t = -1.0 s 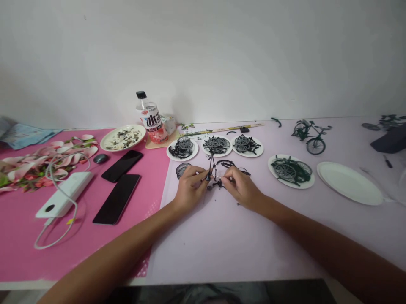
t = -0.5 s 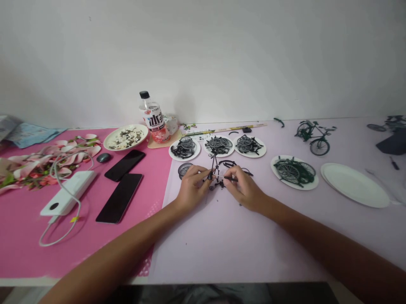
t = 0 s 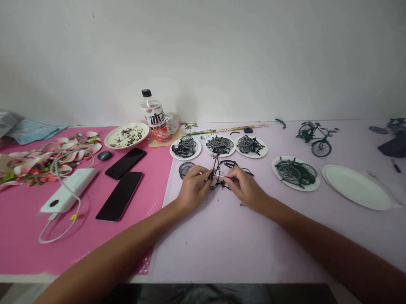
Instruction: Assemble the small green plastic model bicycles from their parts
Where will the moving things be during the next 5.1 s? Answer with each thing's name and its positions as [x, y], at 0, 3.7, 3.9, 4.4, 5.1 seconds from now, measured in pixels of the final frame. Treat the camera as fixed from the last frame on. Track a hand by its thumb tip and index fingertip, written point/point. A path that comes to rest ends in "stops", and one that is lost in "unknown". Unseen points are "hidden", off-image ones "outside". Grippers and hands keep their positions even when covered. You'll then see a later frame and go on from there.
small black screwdriver: [228, 178] hidden hidden [236, 165] [236, 165]

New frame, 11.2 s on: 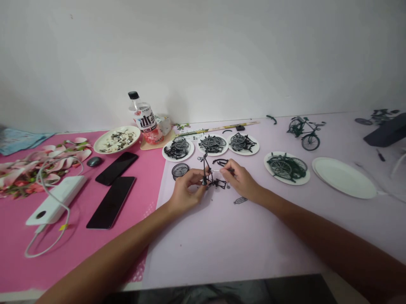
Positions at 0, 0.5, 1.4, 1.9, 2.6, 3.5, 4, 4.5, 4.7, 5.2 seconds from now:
dark model bicycle frame: [206, 170] [207, 168] [208, 168] [207, 167] [198, 164] [210, 169] [211, 168] [209, 172] stops
small black screwdriver: [225, 171] [237, 161] [235, 164] [234, 164] [227, 171] [231, 166] [230, 170] stops
left hand: [211, 183]/[206, 177] [205, 177]/[206, 171] [201, 173]/[204, 162] [201, 173]/[202, 163] [197, 170]/[195, 160] [203, 174]/[207, 164] [207, 174]/[207, 171] [202, 175]/[209, 173] stops
right hand: [221, 171]/[226, 175] [232, 161]/[233, 162] [230, 164]/[228, 164] [229, 165]/[226, 165] [221, 170]/[222, 173] [224, 165]/[218, 157] [222, 168]/[217, 166] [219, 173]/[215, 169] [217, 175]/[216, 171] [217, 176]/[217, 170]

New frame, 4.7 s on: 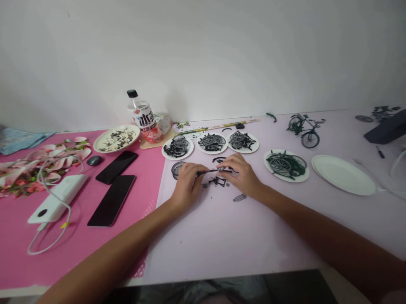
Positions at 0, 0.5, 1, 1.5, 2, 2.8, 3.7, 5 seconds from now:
dark model bicycle frame: [208, 171] [208, 171] [204, 170] [201, 172] [199, 184] [177, 164] [165, 156] [166, 155]
left hand: [202, 174]/[209, 172] [201, 174]/[209, 172] [200, 172]/[198, 157] [205, 172]/[192, 155] [208, 176]/[213, 174] [185, 159]/[190, 157] [176, 155]/[180, 155] [176, 154]/[180, 158]
right hand: [217, 173]/[216, 169] [216, 174]/[217, 168] [218, 172]/[214, 169] [221, 172]/[217, 171] [218, 180]/[212, 178] [238, 157]/[230, 155] [230, 160]/[226, 163] [244, 161]/[229, 159]

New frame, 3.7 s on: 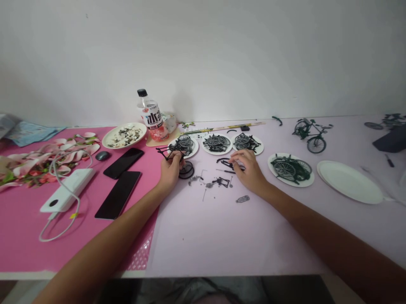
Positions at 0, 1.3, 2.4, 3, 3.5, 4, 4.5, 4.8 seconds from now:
small black screwdriver: [227, 171] [227, 171] [227, 171] [227, 171] [227, 171] [227, 171] [228, 166] [229, 163]
right hand: [235, 162]/[229, 164] [248, 163]/[233, 160] [238, 162]/[229, 162] [237, 160]/[230, 161] [236, 160]/[230, 162] [226, 170]/[220, 168] [220, 179]/[217, 179] [231, 165]/[221, 161]

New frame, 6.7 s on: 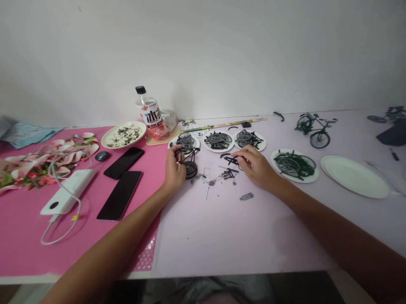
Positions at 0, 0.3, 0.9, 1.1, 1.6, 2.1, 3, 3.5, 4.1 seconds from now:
dark model bicycle frame: [185, 155] [180, 155] [187, 137] [206, 131] [214, 140] [222, 141] [234, 147] [237, 148] [238, 146]
left hand: [184, 155]/[181, 146] [182, 152]/[182, 147] [199, 140]/[201, 148] [217, 135]/[216, 149] [221, 140]/[222, 151] [231, 146]/[226, 158] [240, 157]/[235, 157] [240, 158]/[236, 157] [241, 160]/[238, 159]
right hand: [238, 158]/[229, 156] [237, 159]/[226, 154] [231, 163]/[226, 158] [236, 158]/[231, 154] [236, 159]/[233, 156] [235, 159]/[235, 154] [237, 160]/[242, 160] [239, 159]/[243, 159] [241, 161]/[243, 161]

